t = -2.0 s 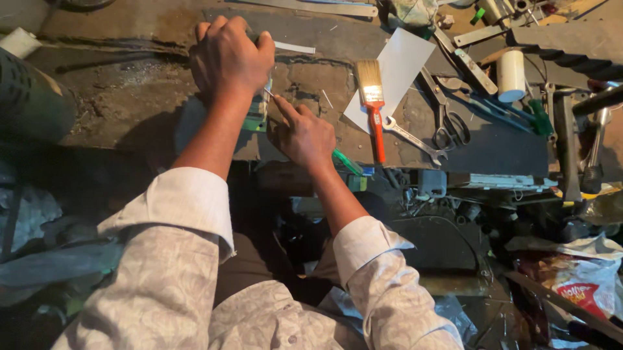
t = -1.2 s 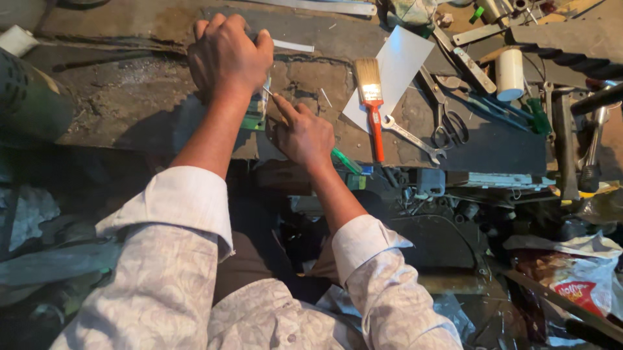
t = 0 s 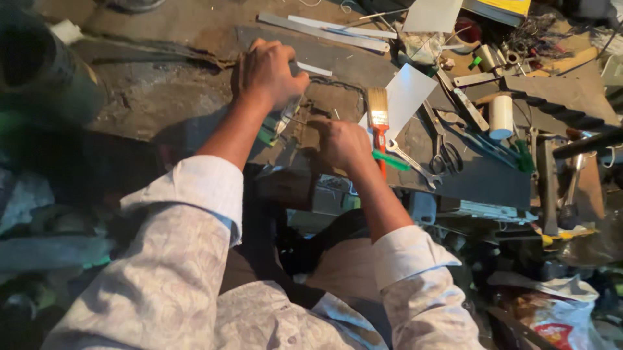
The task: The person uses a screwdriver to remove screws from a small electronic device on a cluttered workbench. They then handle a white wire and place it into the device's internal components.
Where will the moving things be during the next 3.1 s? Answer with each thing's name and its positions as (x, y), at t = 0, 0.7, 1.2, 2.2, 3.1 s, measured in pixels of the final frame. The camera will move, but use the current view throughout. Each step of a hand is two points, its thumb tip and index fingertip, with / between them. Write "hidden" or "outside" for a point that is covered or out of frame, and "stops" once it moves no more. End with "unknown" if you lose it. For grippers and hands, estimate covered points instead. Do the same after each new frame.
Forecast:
green-handled screwdriver: (374, 154) (350, 84) (366, 78) (319, 80) (324, 79)
left hand: (303, 73)/(290, 62) (312, 67)/(294, 63) (372, 91)/(362, 71) (306, 64)/(284, 55) (308, 68)/(288, 59)
right hand: (321, 139)/(310, 122) (302, 114)/(311, 120) (297, 101)/(295, 93) (365, 20)/(352, 36) (371, 21)/(355, 45)

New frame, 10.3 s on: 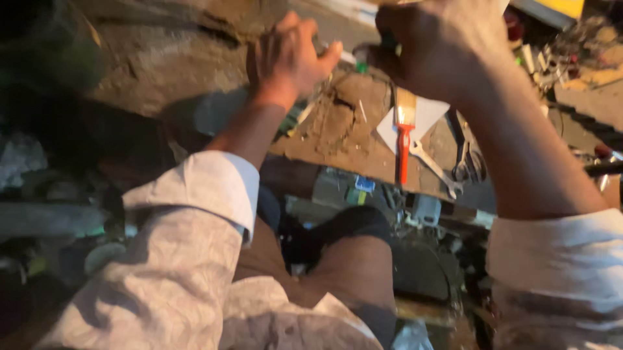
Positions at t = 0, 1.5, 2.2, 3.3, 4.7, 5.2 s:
green-handled screwdriver: (361, 66) (365, 62) (357, 147) (360, 166) (367, 168) (345, 146)
left hand: (339, 41)/(314, 24) (338, 44)/(313, 30) (334, 41)/(307, 29) (329, 35)/(302, 22) (327, 34)/(303, 25) (328, 36)/(302, 33)
right hand: (372, 60)/(399, 42) (365, 63)/(385, 27) (378, 168)/(363, 139) (385, 181)/(369, 154) (393, 186)/(381, 166) (354, 166)/(352, 150)

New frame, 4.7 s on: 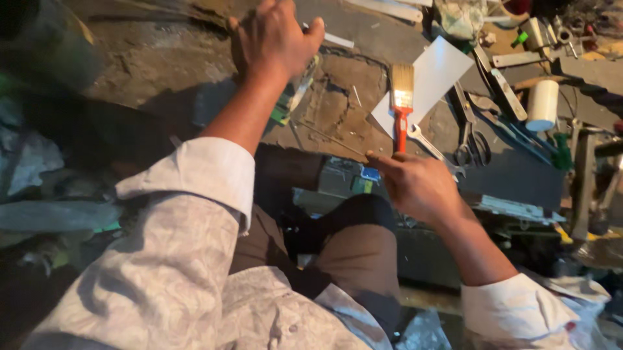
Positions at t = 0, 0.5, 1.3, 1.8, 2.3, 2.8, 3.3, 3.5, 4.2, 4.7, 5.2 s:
green-handled screwdriver: (364, 155) (342, 134) (359, 106) (345, 124) (362, 117) (342, 120) (343, 99) (343, 97) (357, 108) (355, 98) (364, 86)
right hand: (391, 172)/(378, 152) (351, 154)/(350, 138) (379, 139)/(359, 114) (372, 144)/(361, 133) (368, 137)/(351, 125) (362, 139)/(351, 131) (366, 156)/(350, 104) (381, 141)/(354, 101) (379, 140)/(371, 131) (388, 130)/(355, 100) (387, 128)/(368, 108)

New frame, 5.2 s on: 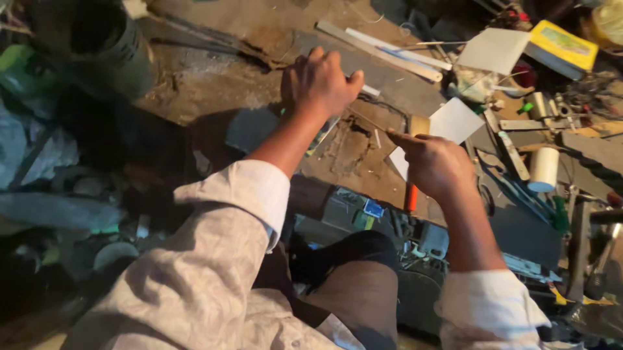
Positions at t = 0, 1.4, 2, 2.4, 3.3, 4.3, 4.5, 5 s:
green-handled screwdriver: (386, 131) (372, 159) (355, 170) (351, 167) (387, 140) (431, 127) (428, 129) (426, 134)
right hand: (403, 172)/(387, 151) (396, 172)/(379, 150) (389, 181)/(372, 159) (391, 187)/(373, 164) (391, 175)/(379, 154) (440, 149)/(435, 135) (411, 153)/(413, 140) (383, 156)/(391, 155)

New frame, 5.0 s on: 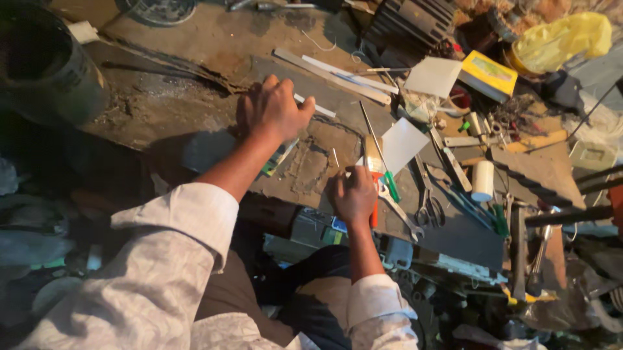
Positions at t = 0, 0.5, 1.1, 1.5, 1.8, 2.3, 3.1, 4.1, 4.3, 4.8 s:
white wire: hidden hidden hidden hidden (368, 61) (354, 35) hidden (331, 95) (348, 153) (337, 257)
left hand: (312, 100)/(290, 95) (320, 106)/(299, 98) (320, 123)/(303, 114) (317, 130)/(298, 123) (320, 132)/(301, 125) (321, 131)/(302, 122) (317, 131)/(299, 123) (318, 117)/(299, 108) (312, 104)/(302, 95) (285, 246)/(291, 257)
right hand: (340, 171)/(348, 170) (342, 176)/(351, 175) (355, 73)/(363, 58) (353, 10)/(362, 4) (378, 2)/outside (368, 15)/(372, 9) (374, 1)/(374, 2) (443, 80)/(442, 80) (451, 164)/(450, 157) (380, 260)/(377, 251)

